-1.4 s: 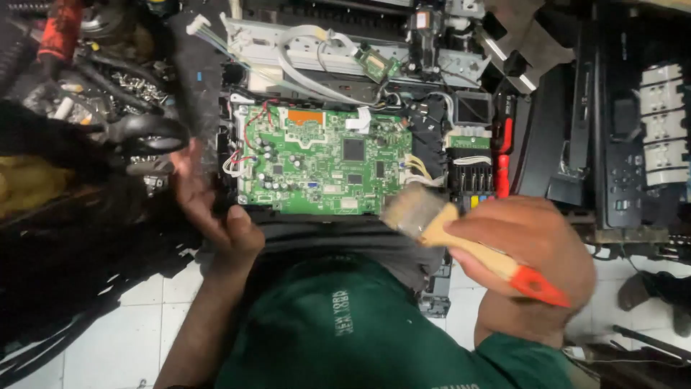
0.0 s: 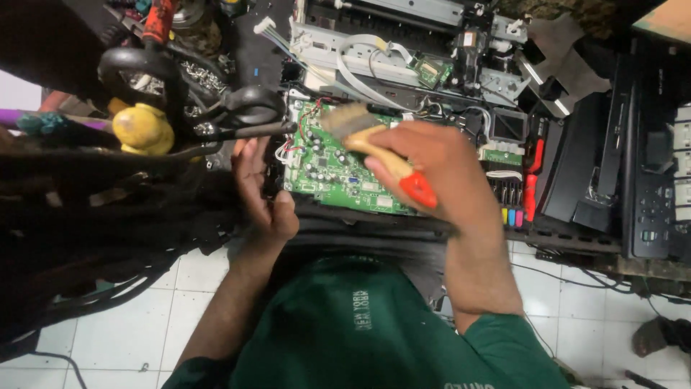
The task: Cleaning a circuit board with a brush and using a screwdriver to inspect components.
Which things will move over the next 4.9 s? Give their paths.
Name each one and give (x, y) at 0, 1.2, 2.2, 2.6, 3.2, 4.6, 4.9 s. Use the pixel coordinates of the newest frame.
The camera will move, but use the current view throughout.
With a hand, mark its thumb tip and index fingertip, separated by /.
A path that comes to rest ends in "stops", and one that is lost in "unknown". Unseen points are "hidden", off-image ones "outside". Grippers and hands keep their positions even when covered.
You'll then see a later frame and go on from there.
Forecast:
wooden paintbrush with red handle tip: (380, 153) (425, 200) (376, 212) (440, 211) (497, 238) (456, 149) (472, 196)
left hand: (285, 192)/(248, 144) (281, 191)/(258, 147) (280, 192)/(261, 150) (286, 192)/(265, 146) (288, 192)/(269, 165) (288, 192)/(272, 162) (288, 192)/(275, 162)
right hand: (373, 159)/(361, 155) (410, 203)/(409, 190) (368, 216)/(354, 221) (419, 227)/(416, 202) (478, 248)/(463, 235) (445, 146)/(431, 143) (456, 193)/(438, 196)

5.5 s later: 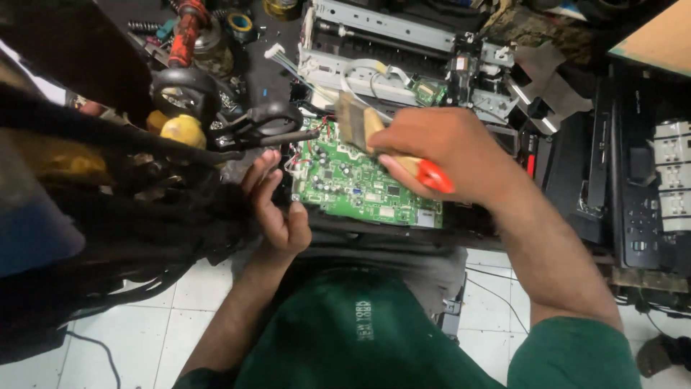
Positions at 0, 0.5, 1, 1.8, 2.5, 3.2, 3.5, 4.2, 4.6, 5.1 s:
wooden paintbrush with red handle tip: (393, 147) (396, 151) (340, 123) (442, 177) (362, 158) (353, 158) (359, 141) (434, 201) (441, 222) (502, 201)
left hand: (291, 202)/(278, 172) (290, 203)/(282, 173) (291, 203)/(281, 172) (291, 201)/(294, 175) (290, 203)/(293, 175) (297, 205)/(263, 174) (298, 205)/(261, 171) (301, 203)/(246, 172) (299, 200)/(245, 171) (295, 201)/(251, 169)
right hand: (386, 159)/(372, 154) (387, 159)/(384, 169) (349, 142)/(344, 139) (430, 193)/(436, 200) (340, 172)/(341, 182) (327, 164)/(343, 174) (342, 140)/(351, 154) (416, 204)/(411, 196) (418, 221)/(419, 211) (482, 187)/(480, 193)

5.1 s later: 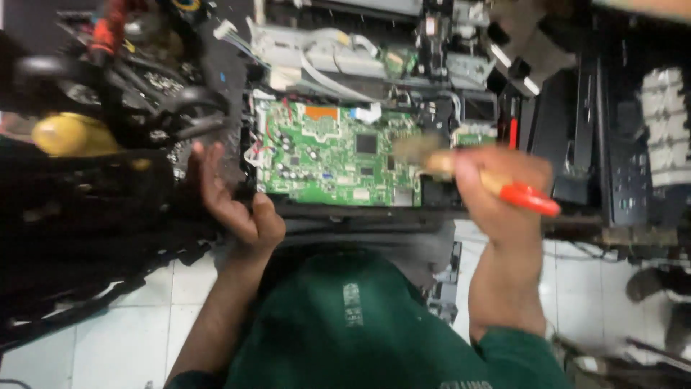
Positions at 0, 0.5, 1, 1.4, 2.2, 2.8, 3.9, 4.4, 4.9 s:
wooden paintbrush with red handle tip: (473, 173) (430, 152) (447, 220) (488, 177) (373, 217) (638, 147) (573, 123) (569, 124) (570, 105)
left hand: (258, 192)/(201, 163) (259, 192)/(205, 160) (263, 195)/(209, 164) (261, 193)/(214, 163) (259, 192)/(218, 153) (265, 202)/(256, 175) unknown
right hand: (451, 160)/(450, 166) (414, 152)/(412, 163) (418, 213)/(416, 223) (482, 164)/(457, 166) (368, 198)/(361, 211) (623, 176)/(605, 140) (518, 159)/(550, 130) (513, 165)/(553, 126) (543, 161)/(603, 119)

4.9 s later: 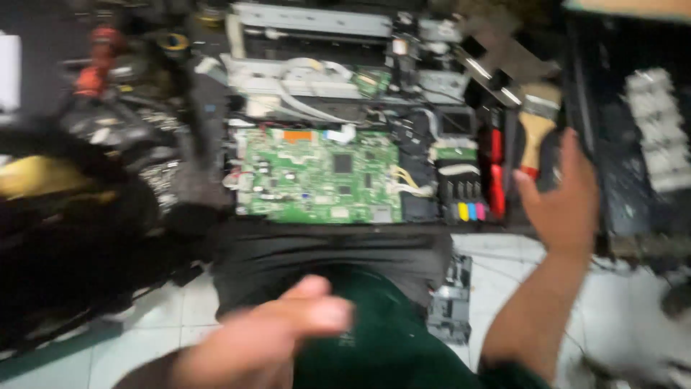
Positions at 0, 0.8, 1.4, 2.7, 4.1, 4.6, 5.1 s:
wooden paintbrush with red handle tip: (536, 132) (536, 132) (536, 132) (536, 132) (534, 140) (479, 124) (290, 147)
left hand: outside/(285, 346) (245, 294)/(250, 303) (247, 299)/(252, 294) (242, 297)/(247, 301) (236, 306)/(245, 300) (237, 299)/(246, 297) (232, 297)/(243, 300)
right hand: (519, 175)/(571, 131) (280, 96)/(255, 68) (256, 124)/(290, 114) (283, 119)/(296, 124) (529, 167)/(554, 148) (486, 150)/(502, 142) (306, 158)/(302, 160)

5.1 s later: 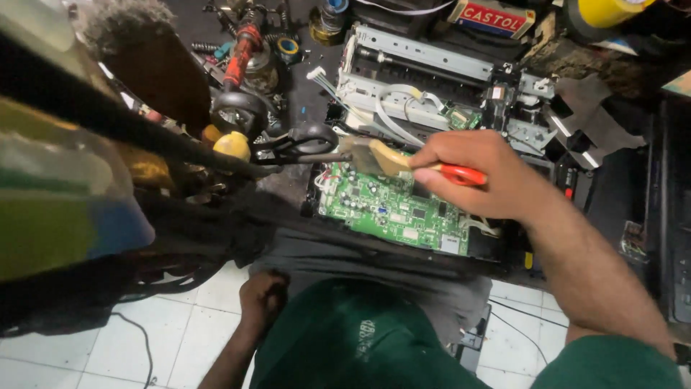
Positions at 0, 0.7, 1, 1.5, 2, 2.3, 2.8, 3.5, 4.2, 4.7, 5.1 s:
wooden paintbrush with red handle tip: (410, 164) (455, 261) (452, 253) (414, 198) (394, 194) (390, 192) (391, 192) (390, 221) (444, 217) (361, 218) (444, 251)
right hand: (417, 176)/(411, 177) (450, 294)/(446, 275) (454, 287)/(453, 274) (403, 211)/(400, 203) (386, 206)/(387, 207) (382, 202)/(383, 206) (382, 199)/(385, 205) (386, 229)/(382, 227) (438, 217)/(411, 207) (380, 236)/(347, 217) (492, 251)/(453, 254)

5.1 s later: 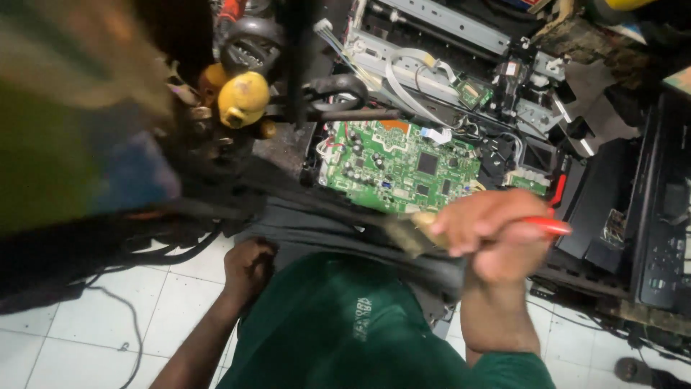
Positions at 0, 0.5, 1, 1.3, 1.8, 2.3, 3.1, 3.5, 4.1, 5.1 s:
wooden paintbrush with red handle tip: (473, 229) (482, 201) (522, 225) (509, 220) (556, 202) (558, 220) (636, 163) (608, 188) (604, 195) (681, 196)
right hand: (526, 232)/(479, 233) (493, 206)/(500, 199) (529, 237)/(530, 218) (531, 223)/(525, 209) (595, 215)/(586, 197) (604, 209)/(582, 198) (668, 115)/(659, 119) (623, 155)/(636, 140) (611, 160)/(620, 162) (588, 298)/(618, 236)

